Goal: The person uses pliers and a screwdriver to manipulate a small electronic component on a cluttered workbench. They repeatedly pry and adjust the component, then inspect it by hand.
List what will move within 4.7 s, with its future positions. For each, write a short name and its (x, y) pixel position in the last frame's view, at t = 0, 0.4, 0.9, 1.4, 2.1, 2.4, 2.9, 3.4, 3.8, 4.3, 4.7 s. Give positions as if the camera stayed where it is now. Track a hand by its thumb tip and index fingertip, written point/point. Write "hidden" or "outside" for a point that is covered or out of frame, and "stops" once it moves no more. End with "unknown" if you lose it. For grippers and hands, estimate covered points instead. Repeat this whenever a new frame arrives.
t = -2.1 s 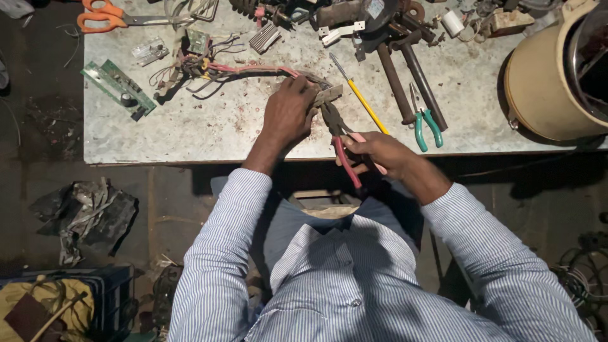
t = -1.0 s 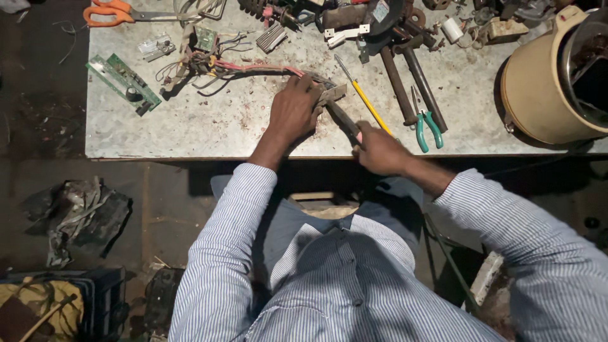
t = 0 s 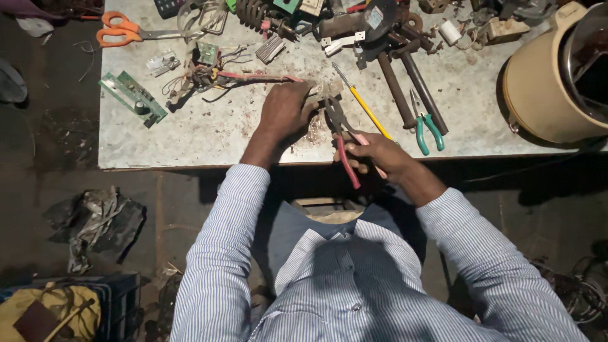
small circuit board with white switch block and attached wires: (322, 92) (325, 98) stops
left hand: (317, 104)/(313, 85) (317, 113)/(311, 103) (318, 115)/(311, 104) (316, 116)/(314, 97) stops
right hand: (348, 147)/(336, 140) (349, 149)/(338, 148) (347, 143)/(337, 150) (341, 150)/(334, 152) (352, 146)/(336, 149) (346, 147)/(333, 151) (348, 154)/(351, 146) (348, 151)/(346, 154) (350, 144)/(334, 148) (347, 148)/(331, 148) (340, 150)/(333, 153)

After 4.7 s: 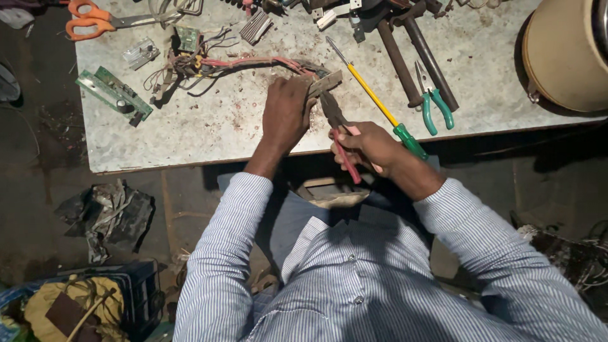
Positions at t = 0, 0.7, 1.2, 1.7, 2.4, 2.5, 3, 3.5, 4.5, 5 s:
red and pink handled pliers: (338, 124) (348, 116) (350, 112) (343, 123) (344, 121) (344, 121) (349, 118) (364, 95) (361, 104) (365, 109)
small circuit board with white switch block and attached wires: (323, 85) (322, 82) (324, 81) (323, 81) (325, 82) (326, 81) (328, 81) (335, 75) (316, 76) (322, 79)
left hand: (314, 101)/(309, 82) (314, 101)/(309, 84) (315, 100)/(308, 89) (312, 99)/(307, 86) (315, 98)/(311, 78) (314, 99)/(312, 80) (317, 100)/(318, 78) (321, 88)/(320, 80) (311, 69)/(315, 51) (320, 78)/(315, 54)
right hand: (340, 137)/(333, 139) (347, 133)/(357, 123) (358, 133)/(365, 120) (348, 135)/(342, 138) (348, 124)/(338, 131) (345, 129)/(340, 137) (350, 135)/(353, 145) (388, 100)/(394, 86) (375, 124)/(371, 120) (380, 128)/(373, 124)

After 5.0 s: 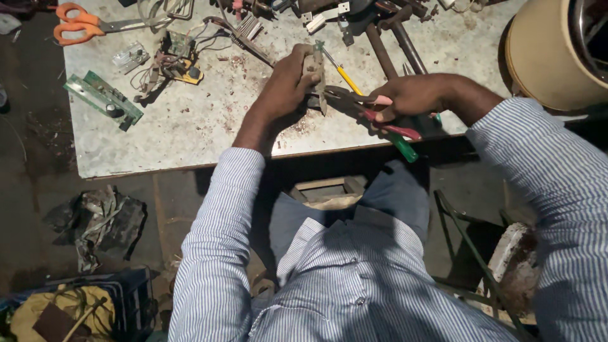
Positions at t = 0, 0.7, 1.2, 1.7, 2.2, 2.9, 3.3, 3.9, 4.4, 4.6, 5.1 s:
red and pink handled pliers: (361, 105) (366, 103) (366, 99) (365, 98) (367, 102) (386, 74) (390, 76) (390, 76) (390, 76) (378, 74) (375, 88)
small circuit board with white switch block and attached wires: (317, 76) (324, 85) (328, 85) (326, 87) (322, 92) (315, 93) (317, 92) (319, 92) (318, 90) (313, 88) (308, 83)
left hand: (316, 75)/(310, 52) (321, 82)/(319, 60) (322, 77)/(327, 66) (329, 119)/(325, 73) (321, 100)/(320, 78) (303, 107)/(311, 79) (302, 109)/(311, 81) (327, 126)/(316, 84) (322, 118)/(312, 74) (320, 119)/(311, 73) (311, 113)/(300, 70)
right hand: (376, 123)/(369, 120) (379, 120)/(388, 124) (386, 116)/(392, 99) (379, 112)/(380, 98) (372, 127)/(372, 115) (394, 87)/(396, 56) (333, 95)/(338, 94) (325, 95)/(328, 96) (337, 91)/(340, 82) (378, 93)/(385, 54) (378, 101)/(380, 95)

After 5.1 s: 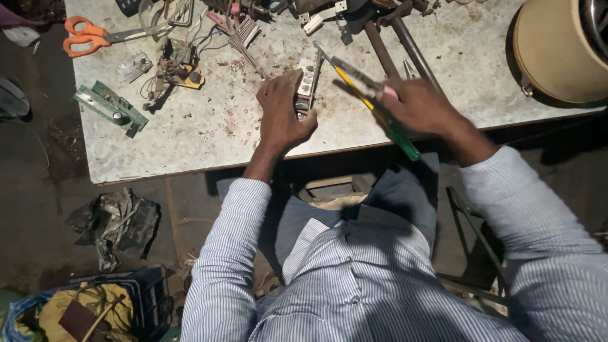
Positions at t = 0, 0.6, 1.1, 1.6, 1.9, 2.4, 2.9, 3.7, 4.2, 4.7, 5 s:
red and pink handled pliers: (372, 86) (352, 119) (352, 117) (351, 118) (347, 103) (355, 118) (354, 116) (360, 100) (356, 116) (352, 105) (357, 93)
right hand: (378, 99)/(381, 93) (364, 135)/(359, 130) (365, 131)/(360, 132) (363, 139)/(353, 128) (381, 114)/(355, 89) (370, 144)/(349, 112) (370, 139)/(362, 133) (380, 120)/(356, 89) (367, 138)/(353, 121) (381, 124)/(351, 95) (367, 112)/(350, 85)

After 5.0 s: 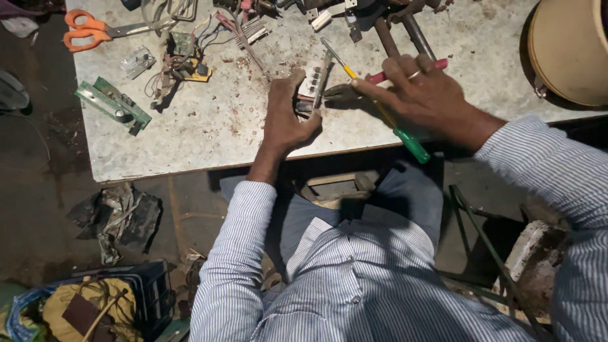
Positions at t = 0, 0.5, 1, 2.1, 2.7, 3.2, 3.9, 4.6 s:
red and pink handled pliers: (364, 88) (403, 60) (408, 60) stops
yellow screwdriver with green handle: (374, 100) (374, 100) (370, 95) (382, 138) (382, 138) (384, 137) (389, 134) (389, 120)
right hand: (374, 108)/(357, 79) (412, 68)/(412, 30) (395, 135)/(397, 116) (420, 171)/(419, 150) (419, 168)/(417, 148) (420, 169)/(418, 149) (428, 163)/(427, 143) (439, 141)/(440, 126)

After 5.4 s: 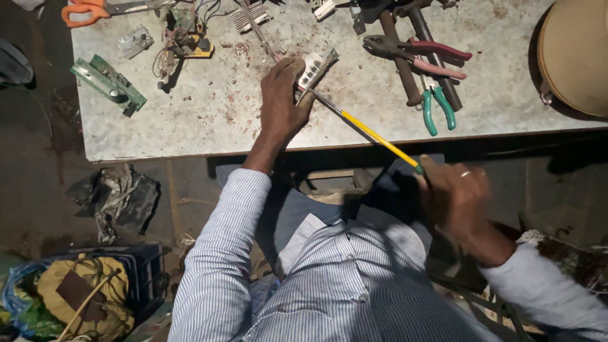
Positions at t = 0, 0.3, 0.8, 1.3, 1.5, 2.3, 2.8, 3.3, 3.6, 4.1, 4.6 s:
small circuit board with white switch block and attached wires: (313, 74) (314, 75) (314, 75) (311, 74) (311, 75) (309, 69) (318, 52) (320, 54) stops
yellow screwdriver with green handle: (378, 139) (371, 146) (377, 143) (378, 138) (380, 141) (404, 107) (391, 111) (390, 110) (390, 110) (394, 106) (397, 98)
left hand: (312, 95)/(301, 63) (312, 95)/(303, 65) (313, 96)/(302, 67) (315, 98)/(300, 66) (315, 102)/(300, 67) (316, 82)/(292, 48) (321, 70)/(319, 45) (335, 70)/(319, 47) (334, 72)/(318, 50) (333, 72)/(320, 49) (327, 72)/(322, 49)
right hand: (416, 176)/(424, 158) (410, 198)/(409, 181) (415, 177)/(419, 162) (417, 176)/(423, 164) (413, 176)/(420, 160) (439, 143)/(449, 132) (428, 146)/(431, 130) (427, 144)/(429, 132) (428, 144)/(430, 132) (437, 136)/(431, 125) (442, 142)/(440, 120)

